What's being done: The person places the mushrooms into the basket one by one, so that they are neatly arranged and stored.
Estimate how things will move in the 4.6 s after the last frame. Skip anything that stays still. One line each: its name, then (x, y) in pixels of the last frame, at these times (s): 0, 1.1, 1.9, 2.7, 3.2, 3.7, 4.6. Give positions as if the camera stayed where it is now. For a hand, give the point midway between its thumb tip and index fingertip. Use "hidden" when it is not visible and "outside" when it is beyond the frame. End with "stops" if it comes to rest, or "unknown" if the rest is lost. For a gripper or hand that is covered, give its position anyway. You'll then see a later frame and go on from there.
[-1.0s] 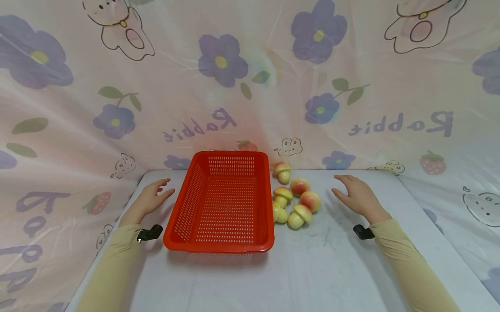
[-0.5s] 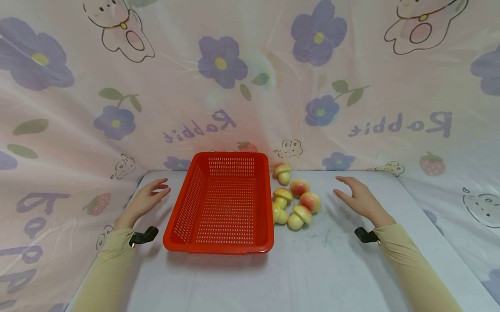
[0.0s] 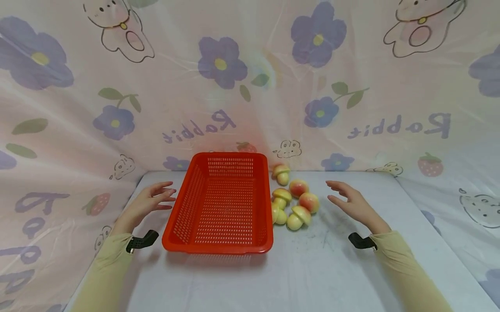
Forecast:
left hand: (173, 188) (179, 198) stops
right hand: (331, 190) (321, 199) (315, 202) (315, 204) (313, 204) (313, 204) (322, 196)

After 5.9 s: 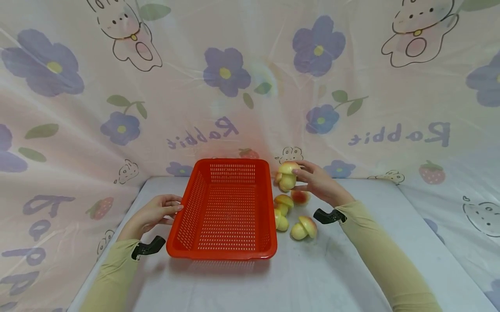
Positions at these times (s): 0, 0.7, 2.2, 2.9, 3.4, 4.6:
yellow toy mushroom with reddish cap: (288, 174) (258, 171) (219, 190) (215, 200) stops
right hand: (293, 168) (261, 164) (217, 186) (213, 195) (214, 198) (220, 188)

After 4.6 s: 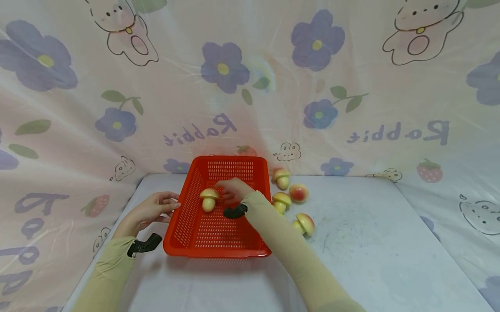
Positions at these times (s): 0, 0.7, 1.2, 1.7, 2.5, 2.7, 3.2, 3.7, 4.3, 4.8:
right hand: (217, 186) (228, 168) (242, 166) (264, 177) (311, 190) (319, 194) (329, 207) (330, 214) (320, 218) (313, 219)

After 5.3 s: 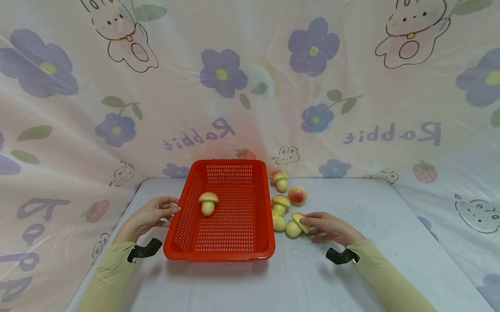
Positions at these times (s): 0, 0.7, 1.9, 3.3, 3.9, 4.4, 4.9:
yellow toy mushroom with reddish cap: (298, 224) (299, 224) (307, 216) (281, 187) (258, 184) (240, 187) (229, 185)
right hand: (305, 222) (305, 223) (314, 211) (287, 182) (263, 179) (245, 180) (234, 179)

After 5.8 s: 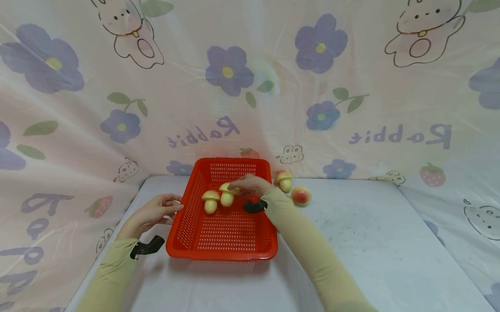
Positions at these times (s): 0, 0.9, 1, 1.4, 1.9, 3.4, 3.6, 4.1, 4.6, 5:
yellow toy mushroom with reddish cap: (228, 194) (230, 200) (231, 200) (232, 202) stops
right hand: (231, 191) (232, 196) (233, 196) (233, 198) (233, 196) (238, 185) (234, 185) (232, 184) (236, 180) (245, 176)

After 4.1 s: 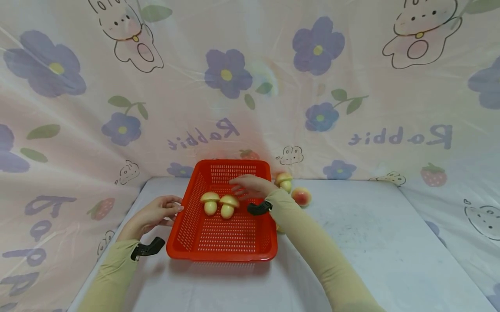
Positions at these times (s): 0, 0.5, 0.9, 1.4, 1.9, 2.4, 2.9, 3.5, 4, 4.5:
right hand: (231, 185) (235, 182) (245, 178) (267, 178) (286, 189) (293, 207) (293, 219) (289, 225) (285, 226) (291, 228)

